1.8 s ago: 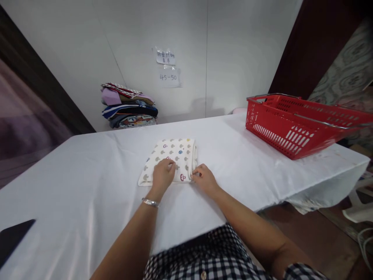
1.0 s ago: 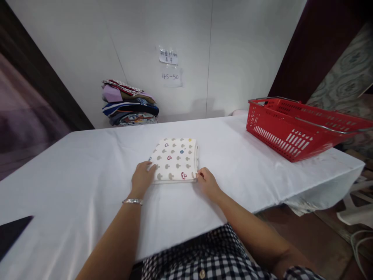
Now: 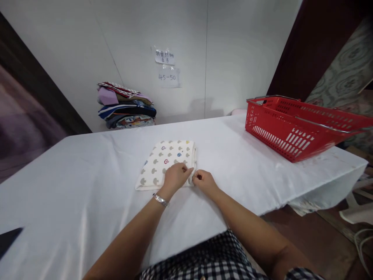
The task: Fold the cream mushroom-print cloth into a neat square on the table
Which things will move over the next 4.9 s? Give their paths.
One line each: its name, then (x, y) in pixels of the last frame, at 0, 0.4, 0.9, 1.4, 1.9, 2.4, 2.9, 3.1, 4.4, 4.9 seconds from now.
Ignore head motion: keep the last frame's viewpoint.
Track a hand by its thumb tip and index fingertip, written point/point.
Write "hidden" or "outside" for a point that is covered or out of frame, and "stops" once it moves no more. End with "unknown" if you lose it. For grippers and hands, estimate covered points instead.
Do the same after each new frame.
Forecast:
left hand: (190, 168)/(186, 174) (187, 170)/(185, 175) (187, 168)/(186, 174) (175, 166)/(174, 162) (186, 169)/(185, 163) (186, 169)/(186, 163) (188, 169)/(186, 172) (191, 173)/(186, 179) (190, 177)/(190, 181) (191, 173)/(193, 169)
right hand: (194, 178)/(195, 181) (195, 174)/(194, 176) (191, 169)/(192, 171) (195, 170)/(196, 173) (193, 167)/(192, 168) (195, 164)/(195, 167) (196, 171)/(197, 173) (196, 175)/(197, 176) (197, 184)/(195, 180) (194, 185)/(195, 183)

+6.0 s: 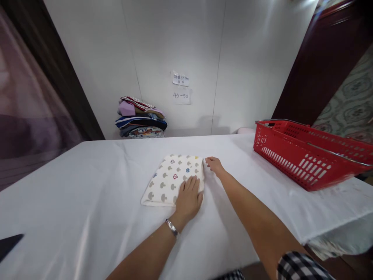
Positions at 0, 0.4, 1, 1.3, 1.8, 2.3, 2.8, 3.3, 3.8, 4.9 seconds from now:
cream mushroom-print cloth: (176, 179) (175, 180) (175, 181) (186, 179) (206, 181) stops
left hand: (200, 191)/(201, 181) (201, 192)/(201, 182) (208, 198)/(202, 183) (205, 205)/(207, 187) (186, 203)/(202, 191) (190, 198)/(193, 191) (183, 188)/(181, 183) (184, 192)/(180, 182) (184, 193)/(180, 182) (185, 195)/(181, 183)
right hand: (205, 159)/(205, 162) (200, 158)/(200, 159) (189, 163)/(192, 162) (206, 165)/(210, 168) (231, 182)/(234, 180) (215, 186)/(213, 178) (218, 180)/(216, 173) (224, 170)/(228, 164) unknown

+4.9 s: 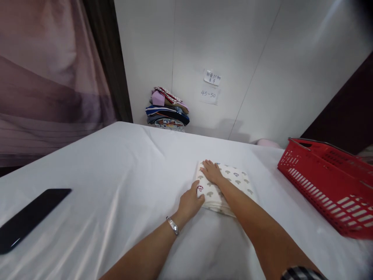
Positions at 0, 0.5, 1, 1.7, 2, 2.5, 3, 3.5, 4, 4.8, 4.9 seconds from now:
cream mushroom-print cloth: (225, 187) (226, 188) (223, 186) (220, 184) (211, 183) (199, 186) (199, 186) (200, 188) (202, 185) stops
right hand: (202, 167)/(202, 162) (207, 180)/(207, 168) (237, 187)/(239, 176) (246, 194)/(249, 187) (231, 194)/(236, 184) (222, 185)/(227, 173) (206, 175)/(212, 167) (207, 176)/(212, 168) (218, 186)/(216, 178) (229, 210)/(222, 206) (229, 209)/(222, 206)

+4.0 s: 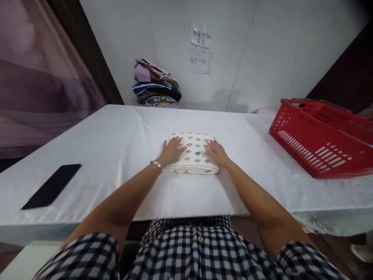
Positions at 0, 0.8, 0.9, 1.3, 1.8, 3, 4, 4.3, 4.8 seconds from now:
left hand: (186, 149)/(184, 141) (192, 165)/(193, 164) (192, 165)/(193, 164) (193, 163)/(193, 166) (193, 164)/(193, 167) (195, 166)/(194, 165) (201, 167)/(201, 165) (201, 167)/(201, 165) (189, 165)/(189, 165)
right hand: (206, 151)/(205, 146) (215, 168)/(210, 165) (215, 167)/(210, 166) (213, 168)/(210, 167) (215, 168)/(210, 167) (220, 166)/(213, 165) (218, 171)/(214, 169) (212, 168)/(210, 167) (210, 166)/(206, 165)

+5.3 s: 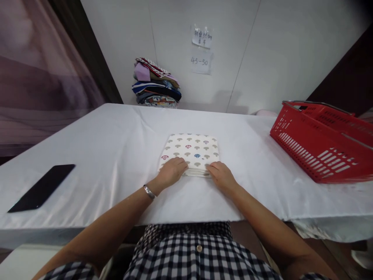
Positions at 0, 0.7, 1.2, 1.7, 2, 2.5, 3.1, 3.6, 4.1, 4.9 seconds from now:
left hand: (187, 166)/(187, 169) (184, 168)/(184, 170) (164, 170)/(164, 166) (164, 171)/(162, 168) (164, 170)/(162, 165) (164, 170)/(165, 165) (165, 167)/(165, 165) (161, 169)/(161, 168) (161, 170)/(163, 169) (176, 154)/(177, 148)
right hand: (211, 170)/(206, 169) (207, 170)/(202, 170) (210, 175)/(203, 171) (214, 175)/(207, 170) (214, 175)/(208, 170) (214, 175)/(208, 170) (214, 175)/(207, 171) (215, 175)/(206, 171) (216, 174)/(208, 170) (204, 161)/(196, 155)

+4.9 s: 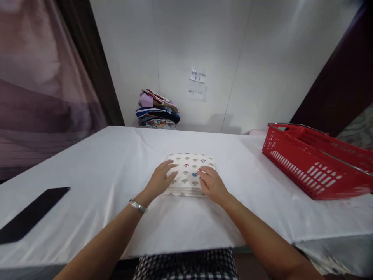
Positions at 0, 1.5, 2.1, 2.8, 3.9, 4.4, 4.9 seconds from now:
cream mushroom-print cloth: (189, 173) (186, 160) (186, 162) (186, 162) (188, 161) (194, 178) (193, 181)
left hand: (175, 173)/(177, 167) (173, 155)/(165, 150) (185, 166)/(184, 160) (186, 176)/(188, 166) (168, 177)/(180, 170) (175, 201)/(185, 186) (188, 194)/(186, 180)
right hand: (203, 179)/(195, 173) (205, 155)/(207, 150) (194, 164)/(194, 160) (189, 173)/(187, 166) (203, 179)/(193, 172) (210, 207)/(203, 197) (197, 184)/(192, 174)

